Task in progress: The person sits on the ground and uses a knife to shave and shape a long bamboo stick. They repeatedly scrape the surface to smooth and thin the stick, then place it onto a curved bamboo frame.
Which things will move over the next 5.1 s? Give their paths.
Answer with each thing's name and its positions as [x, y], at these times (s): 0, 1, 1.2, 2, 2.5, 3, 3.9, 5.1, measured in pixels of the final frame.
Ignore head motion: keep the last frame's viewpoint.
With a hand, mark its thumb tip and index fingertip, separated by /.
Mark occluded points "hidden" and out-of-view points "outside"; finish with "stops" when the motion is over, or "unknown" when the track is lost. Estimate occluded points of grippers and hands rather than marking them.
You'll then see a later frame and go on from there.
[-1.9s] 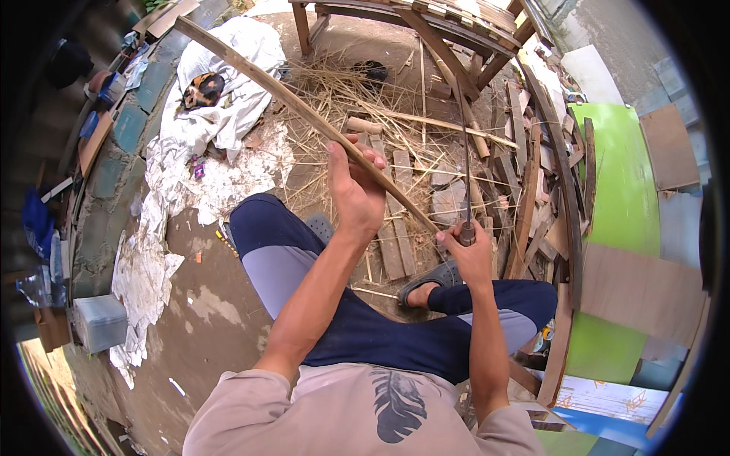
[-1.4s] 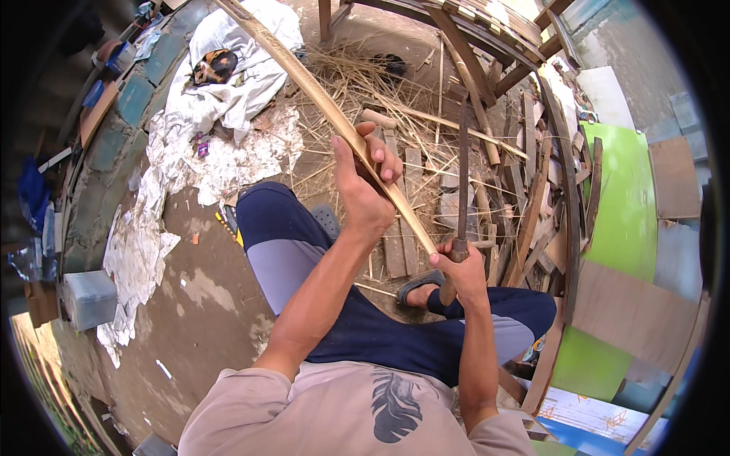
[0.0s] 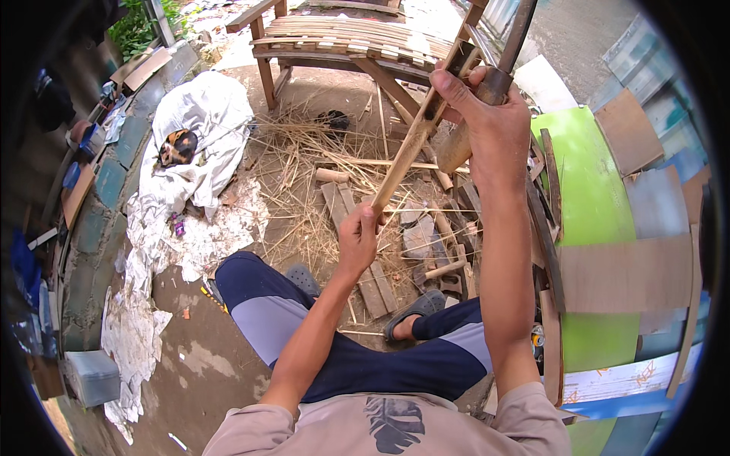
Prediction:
long bamboo strip: [394, 177] [390, 185] [374, 192] [280, 216] [247, 224] [227, 234] [232, 234] [248, 206]
long knife with wooden handle: [505, 63] [552, 138] [552, 168] [461, 226] [341, 250] [364, 250] [396, 255] [413, 240]
left hand: [366, 206]/[382, 213] [354, 189]/[352, 196] [349, 190]/[331, 180] [202, 209]/[233, 210] [205, 228]/[253, 226] [195, 243]/[245, 238] [177, 244]/[227, 239] [229, 202]/[258, 197]
right hand: [436, 78]/[461, 83] [500, 129]/[509, 127] [511, 154]/[516, 147] [435, 228]/[431, 236] [358, 288]/[370, 285] [376, 284]/[381, 284] [398, 281]/[402, 283] [392, 269]/[400, 270]

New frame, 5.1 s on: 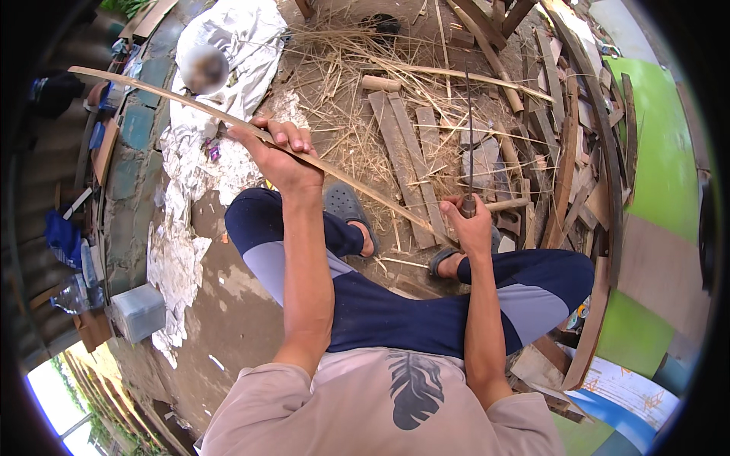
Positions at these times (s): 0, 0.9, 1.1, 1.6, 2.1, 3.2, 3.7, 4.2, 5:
long bamboo strip: [257, 132] [407, 81] [455, 80] [456, 95] [450, 98] [437, 114] [439, 115] [442, 111] [447, 132]
long knife with wooden handle: [471, 171] [456, 173] [461, 174] [504, 161] [417, 175] [414, 178] [429, 162] [430, 163] [463, 127]
left hand: [227, 135]/[264, 122] [410, 141]/[440, 155] [449, 161]/[451, 169] [436, 154]/[437, 159] [416, 150]/[432, 157] [408, 155]/[420, 161] [406, 159]/[415, 168] [411, 157]/[418, 166] [415, 168]/[426, 176]
right hand: [442, 203]/[452, 204] [432, 201]/[431, 203] [443, 193]/[436, 192] [477, 194]/[479, 204] [444, 205]/[472, 204] [441, 199]/[467, 201] [453, 188]/[476, 195] [457, 185]/[483, 194] [489, 154]/[508, 169]

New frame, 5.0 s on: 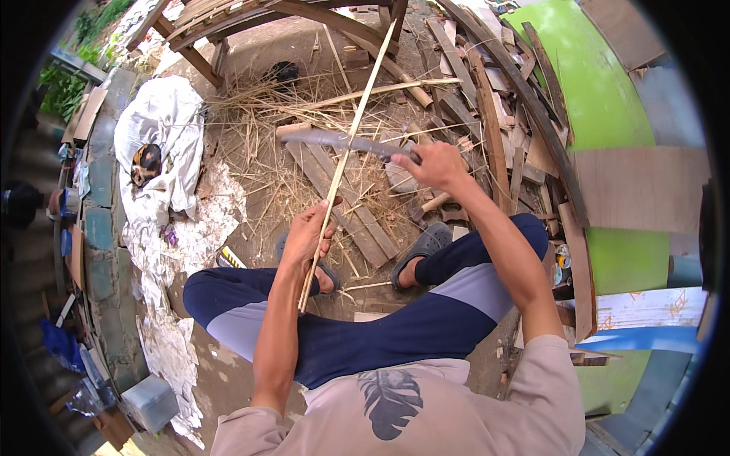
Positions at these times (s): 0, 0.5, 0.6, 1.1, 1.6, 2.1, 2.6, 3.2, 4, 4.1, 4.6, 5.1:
long bamboo strip: [346, 156] [367, 163] [365, 162] [360, 152] [339, 136] [352, 153] [320, 161] [330, 159] [322, 186] [322, 182] [273, 176] [199, 204]
long knife with wooden handle: [365, 145] [425, 90] [426, 89] [435, 70] [412, 93] [369, 139] [384, 134] [344, 185] [377, 144] [363, 157] [323, 203] [333, 189]
left hand: [326, 200]/[342, 203] [341, 206]/[356, 211] [340, 208]/[356, 213] [322, 220]/[335, 225] [323, 194]/[342, 192] [343, 195]/[355, 201] [317, 187]/[331, 185] [324, 191]/[334, 194] [318, 186]/[322, 178] [320, 186]/[325, 179] [291, 182]/[281, 171] [172, 208]/[202, 201]
right hand: [395, 160]/[423, 165] [439, 101]/[462, 117] [438, 105]/[461, 119] [459, 88]/[476, 96] [407, 133]/[418, 141] [351, 182]/[357, 183] [371, 181]/[374, 180] [339, 227]/[344, 225] [373, 187]/[376, 184] [364, 198]/[371, 198] [332, 258]/[342, 248] [356, 236]/[358, 220]

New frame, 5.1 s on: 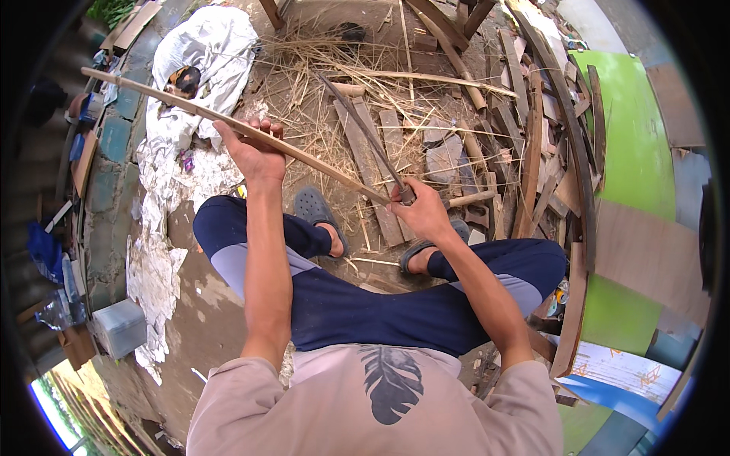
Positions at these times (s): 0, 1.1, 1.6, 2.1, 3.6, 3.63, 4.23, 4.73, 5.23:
long bamboo strip: [242, 128] [233, 162] [223, 171] [218, 170] [208, 174] [208, 174] [211, 164] [220, 165] [230, 163]
long knife with wooden handle: [381, 154] [345, 174] [376, 164] [360, 163] [366, 161] [377, 158] [406, 139] [382, 145] [362, 148]
left hand: [211, 125]/[246, 127] [245, 137]/[260, 158] [228, 153]/[237, 169] [224, 149]/[234, 168] [195, 160]/[207, 177] [194, 160]/[207, 176] [193, 150]/[204, 169] [208, 147]/[217, 167] [225, 141]/[234, 159]
right hand: [390, 206]/[396, 192] [367, 218]/[383, 212] [395, 200]/[403, 200] [388, 202]/[395, 198] [391, 199]/[401, 196] [394, 197]/[404, 194] [416, 179]/[423, 182] [391, 188]/[403, 183] [385, 187]/[395, 182]

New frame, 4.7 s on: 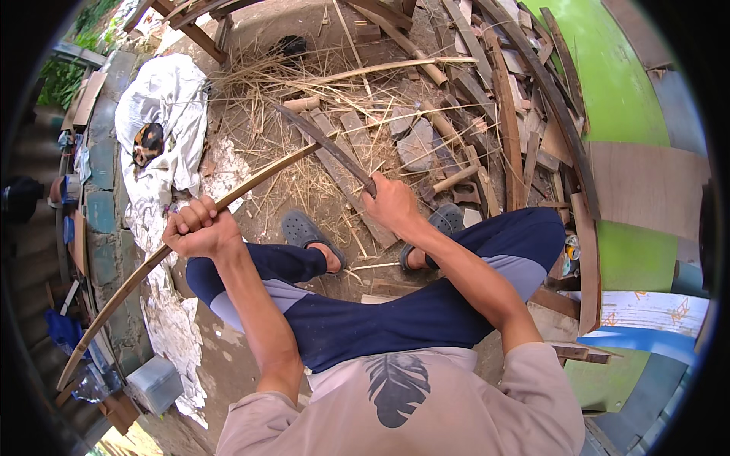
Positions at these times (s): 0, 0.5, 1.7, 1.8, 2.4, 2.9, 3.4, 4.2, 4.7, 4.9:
long bamboo strip: [188, 230] [197, 225] [182, 238] [182, 239] [183, 240] [177, 238] [196, 217] [199, 212] stops
long knife with wooden handle: [342, 157] [324, 165] [334, 180] [320, 193] [325, 190] [353, 161] [356, 140] [374, 128] [348, 153] [363, 140]
left hand: [172, 217]/[186, 232] [186, 206]/[200, 220] [172, 234]/[192, 242] [176, 233]/[195, 242] [182, 231]/[198, 242] [164, 237]/[182, 246] [183, 205]/[198, 220] [170, 203]/[185, 218] [178, 196]/[193, 213] [178, 196]/[193, 214]
right hand: [363, 198]/[374, 189] [356, 198]/[366, 189] [365, 211]/[375, 205] [363, 218]/[372, 212] [362, 214]/[372, 210] [385, 191]/[395, 189] [366, 186]/[379, 180] [377, 191]/[384, 177] [371, 205]/[377, 194] [376, 190]/[383, 183]

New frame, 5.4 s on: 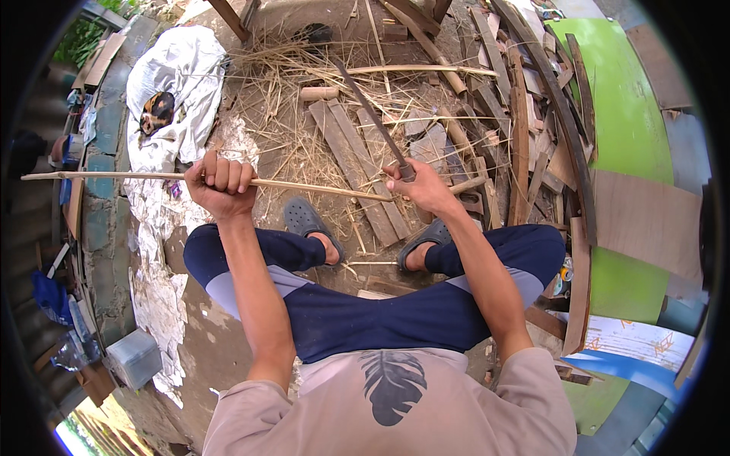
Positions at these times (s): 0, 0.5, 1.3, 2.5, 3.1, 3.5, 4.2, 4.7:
long bamboo strip: [212, 178] [219, 175] [225, 170] [226, 182] [218, 186] stops
long knife with wooden handle: [384, 135] [381, 135] [407, 125] [329, 179] [338, 170] [340, 165] [355, 162] [335, 165]
left hand: [196, 162]/[208, 183] [207, 155]/[219, 168] [223, 147]/[241, 159] [192, 171]/[210, 188] [194, 176]/[213, 187] [201, 176]/[218, 191] [193, 179]/[210, 192] [186, 182]/[201, 195]
right hand: [390, 182]/[399, 178] [375, 192]/[383, 185] [403, 172]/[414, 163] [350, 208]/[376, 208] [354, 192]/[378, 205] [357, 186]/[380, 200] [366, 180]/[385, 197] [360, 183]/[381, 197]

